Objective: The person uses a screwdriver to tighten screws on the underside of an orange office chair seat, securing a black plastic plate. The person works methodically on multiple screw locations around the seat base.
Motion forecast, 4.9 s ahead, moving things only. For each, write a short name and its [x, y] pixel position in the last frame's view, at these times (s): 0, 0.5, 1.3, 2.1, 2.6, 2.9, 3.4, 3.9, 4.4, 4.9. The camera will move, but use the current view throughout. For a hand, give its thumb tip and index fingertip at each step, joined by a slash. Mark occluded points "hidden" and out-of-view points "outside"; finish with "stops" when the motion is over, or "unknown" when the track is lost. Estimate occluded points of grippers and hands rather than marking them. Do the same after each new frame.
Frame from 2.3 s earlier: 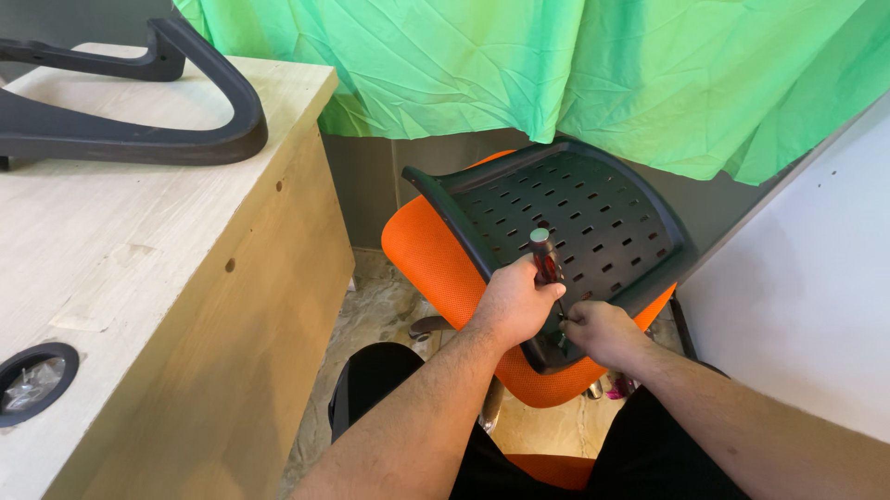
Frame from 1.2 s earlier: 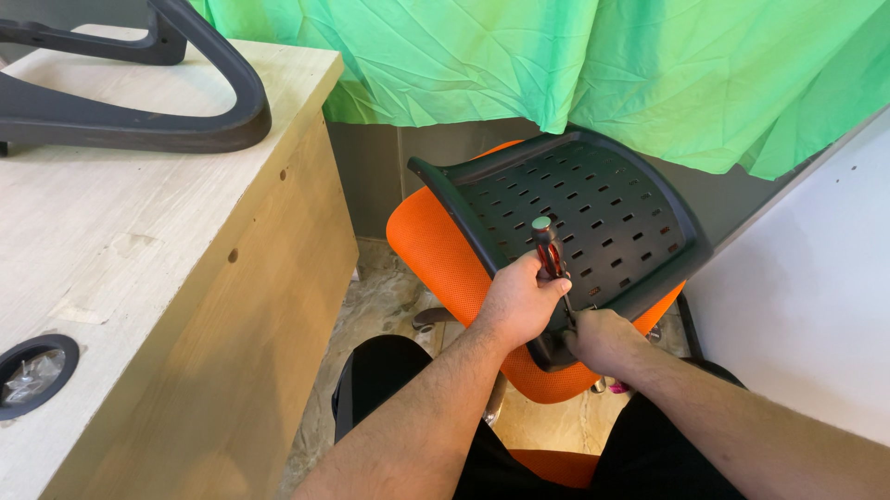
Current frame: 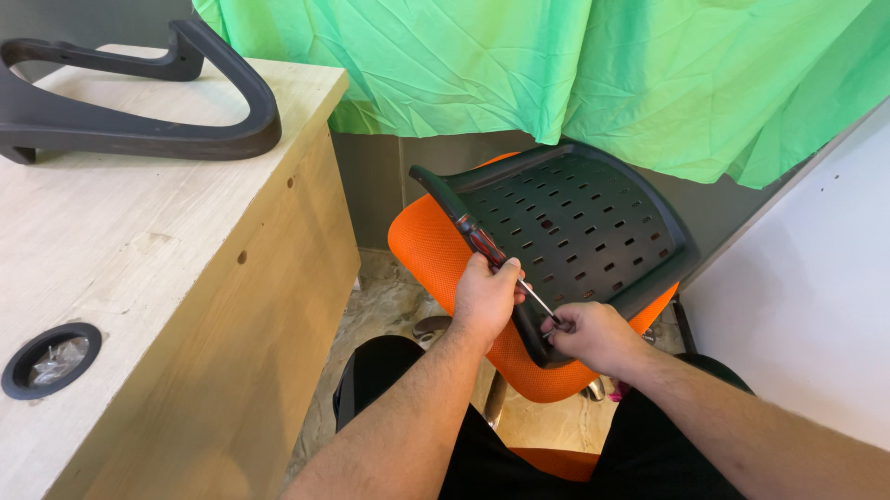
red and black screwdriver: [498, 258] [497, 259] [496, 257] [503, 256] [505, 255] [516, 257] [588, 285] [594, 299] [617, 303] [616, 300]
orange swivel chair seat: [516, 281] [516, 281] [516, 281] [516, 281] [516, 281] [516, 281] [521, 286] [523, 292] [539, 298] [544, 300]
left hand: [513, 260]/[511, 268] [513, 259]/[509, 267] [513, 261]/[509, 268] [523, 266]/[514, 270] [525, 266]/[515, 269] [535, 270]/[520, 260] [526, 304]/[517, 253] [545, 317]/[526, 291] [543, 329]/[543, 268] [574, 323]/[573, 289]
right hand: [554, 340]/[550, 333] [553, 341]/[548, 340] [555, 337]/[551, 332] [545, 334]/[564, 337] [546, 327]/[563, 334] [552, 319]/[553, 291] [572, 296]/[570, 281] [585, 313]/[580, 289] [599, 312]/[596, 286] [599, 314]/[599, 282]

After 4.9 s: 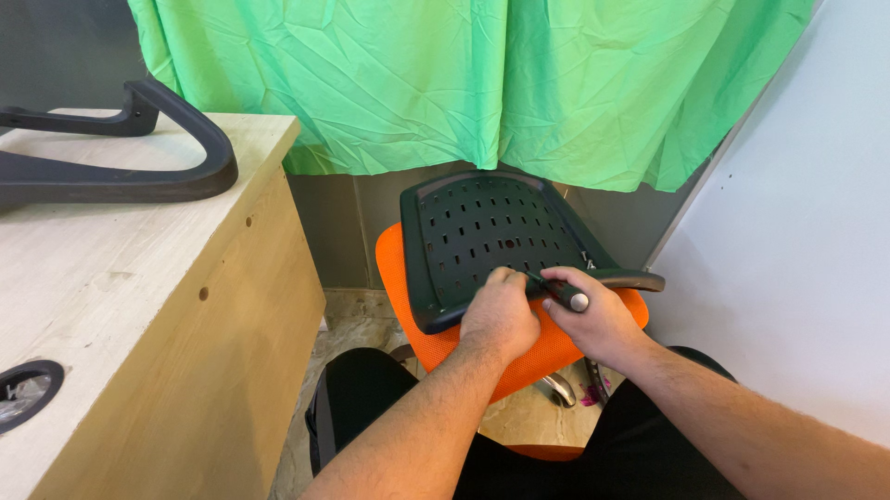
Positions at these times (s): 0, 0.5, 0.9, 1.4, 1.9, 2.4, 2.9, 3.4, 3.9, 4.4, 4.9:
red and black screwdriver: [559, 292] [565, 287] [574, 290] [567, 290] [560, 285] [559, 283] [556, 282] [542, 281] [538, 277] [547, 286] [543, 285]
left hand: [524, 315]/[522, 287] [492, 336]/[486, 310] [520, 315]/[497, 324] [516, 342]/[518, 329] [516, 334]/[515, 330] [517, 336]/[518, 331] [515, 336]/[519, 333] [520, 336]/[522, 331] [533, 330]/[530, 327] [546, 314]/[541, 304] [550, 301]/[545, 289]
right hand: [545, 306]/[544, 278] [552, 299]/[555, 276] [559, 299]/[563, 287] [552, 297]/[559, 281] [551, 294]/[570, 258] [550, 291]/[570, 257] [546, 294]/[563, 257] [539, 295]/[539, 254] [537, 285]/[530, 249] [541, 280]/[530, 251] [543, 275]/[531, 243]

